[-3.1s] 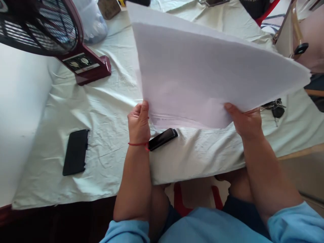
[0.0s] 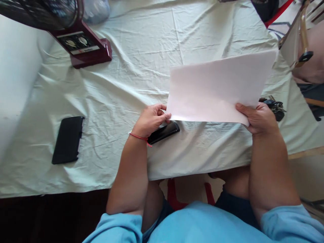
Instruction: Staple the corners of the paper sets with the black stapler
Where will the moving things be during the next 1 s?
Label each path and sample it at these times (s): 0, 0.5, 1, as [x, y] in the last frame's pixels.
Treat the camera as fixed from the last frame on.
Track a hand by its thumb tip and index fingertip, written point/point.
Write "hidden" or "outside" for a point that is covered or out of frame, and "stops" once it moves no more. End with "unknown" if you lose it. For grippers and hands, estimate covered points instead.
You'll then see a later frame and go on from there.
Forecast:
stack of white paper sheets: [215, 91] [220, 98] [218, 100]
left hand: [173, 116]/[171, 115] [173, 118]/[173, 119] [175, 128]/[177, 125]
right hand: [231, 105]/[237, 102] [238, 109]/[243, 105] [237, 109]/[241, 107]

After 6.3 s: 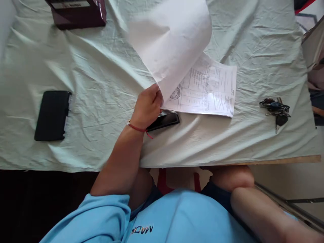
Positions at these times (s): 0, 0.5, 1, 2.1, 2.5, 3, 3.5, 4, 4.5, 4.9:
stack of white paper sheets: [185, 61] [204, 48] [205, 70] [206, 92] [197, 97] [193, 87] [207, 85] [210, 73] [216, 63] [214, 60]
left hand: [163, 95]/[166, 97] [165, 93]/[167, 96] [166, 89]/[161, 99] [169, 89]/[161, 95] [156, 86]/[151, 83] [116, 76]/[124, 86] [166, 95]/[157, 93] [168, 95]/[157, 95] [169, 91]/[152, 96] [161, 84]/[146, 93]

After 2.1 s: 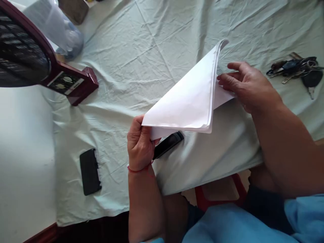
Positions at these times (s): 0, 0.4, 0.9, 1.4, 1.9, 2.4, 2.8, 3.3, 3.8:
stack of white paper sheets: [192, 98] [187, 106] [177, 101] [192, 88] [189, 75] [188, 65] [185, 63] [182, 73] [180, 76]
left hand: [153, 117]/[152, 122] [139, 122]/[137, 118] [102, 133]/[117, 133] [159, 118]/[153, 118] [160, 118]/[153, 120] [156, 116]/[147, 125] [147, 113]/[142, 124] [135, 113]/[135, 123] [133, 112]/[135, 124]

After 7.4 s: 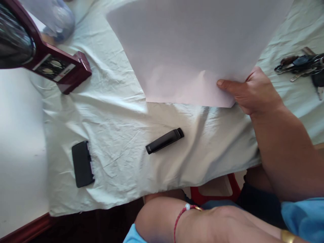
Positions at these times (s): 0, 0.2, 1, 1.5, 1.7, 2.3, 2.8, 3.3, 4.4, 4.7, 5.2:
stack of white paper sheets: [195, 47] [193, 48] [199, 68] [207, 60] [207, 60] [205, 71] [205, 68] [212, 47] [192, 60] [186, 65] [187, 65]
black stapler: [165, 140] [165, 140] [165, 140] [165, 135] [147, 122] [143, 120] [146, 120] [156, 134] stops
right hand: [215, 83]/[220, 71] [215, 84]/[219, 72] [217, 83]/[219, 81] [224, 76]/[229, 69] [226, 75]/[231, 69] [226, 80]/[231, 76] [226, 80]/[231, 76] [232, 63]/[241, 58] [220, 68]/[227, 64] [218, 70]/[225, 67] [218, 72]/[223, 68]

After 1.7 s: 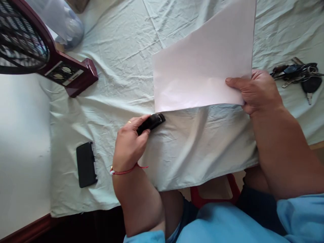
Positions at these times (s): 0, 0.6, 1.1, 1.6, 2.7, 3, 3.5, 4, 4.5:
stack of white paper sheets: [207, 68] [205, 78] [204, 74] [211, 56] [192, 69] [187, 72] [188, 73] [187, 67] [184, 67]
black stapler: [150, 124] [146, 122] [150, 122] [158, 136] stops
left hand: [149, 130]/[154, 116] [144, 123]/[152, 114] [154, 118]/[157, 116] [155, 113]/[155, 121] [139, 104]/[139, 125] [142, 106]/[137, 116] [143, 107]/[139, 117] [143, 108]/[139, 121] [129, 105]/[140, 114]
right hand: [224, 82]/[228, 76] [223, 86]/[229, 83] [224, 86]/[228, 82] [229, 70]/[237, 66] [218, 75]/[225, 72] [216, 77]/[223, 74] stops

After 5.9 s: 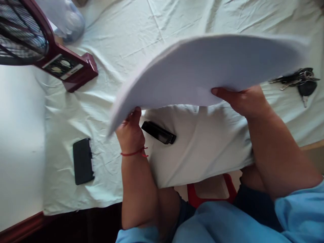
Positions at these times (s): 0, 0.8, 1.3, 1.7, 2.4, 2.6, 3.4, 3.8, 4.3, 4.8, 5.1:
stack of white paper sheets: [192, 71] [190, 54] [189, 63] [190, 64] [188, 64] [188, 63] [196, 62] [203, 62] [202, 74] [209, 79] [204, 80]
black stapler: [158, 133] [158, 133] [158, 133] [158, 133] [158, 133] [158, 133] [158, 133] [161, 129] [148, 125] [146, 125] [145, 126]
left hand: [139, 105]/[137, 110] [127, 93]/[139, 113] [141, 98]/[138, 118] [143, 101]/[135, 101] [141, 109]/[125, 89] [126, 103]/[130, 96] [141, 108]/[135, 106] [158, 138]/[165, 128] [147, 130]/[149, 121] [144, 129]/[147, 119] [147, 121]/[148, 117]
right hand: [209, 92]/[222, 79] [216, 78]/[224, 73] [215, 83]/[221, 75] [215, 83]/[221, 75] [216, 83]/[220, 75] [214, 83]/[219, 76] [218, 87]/[223, 77] [220, 86]/[226, 76] [220, 91]/[225, 83] [228, 92]/[231, 86] [224, 93]/[227, 87]

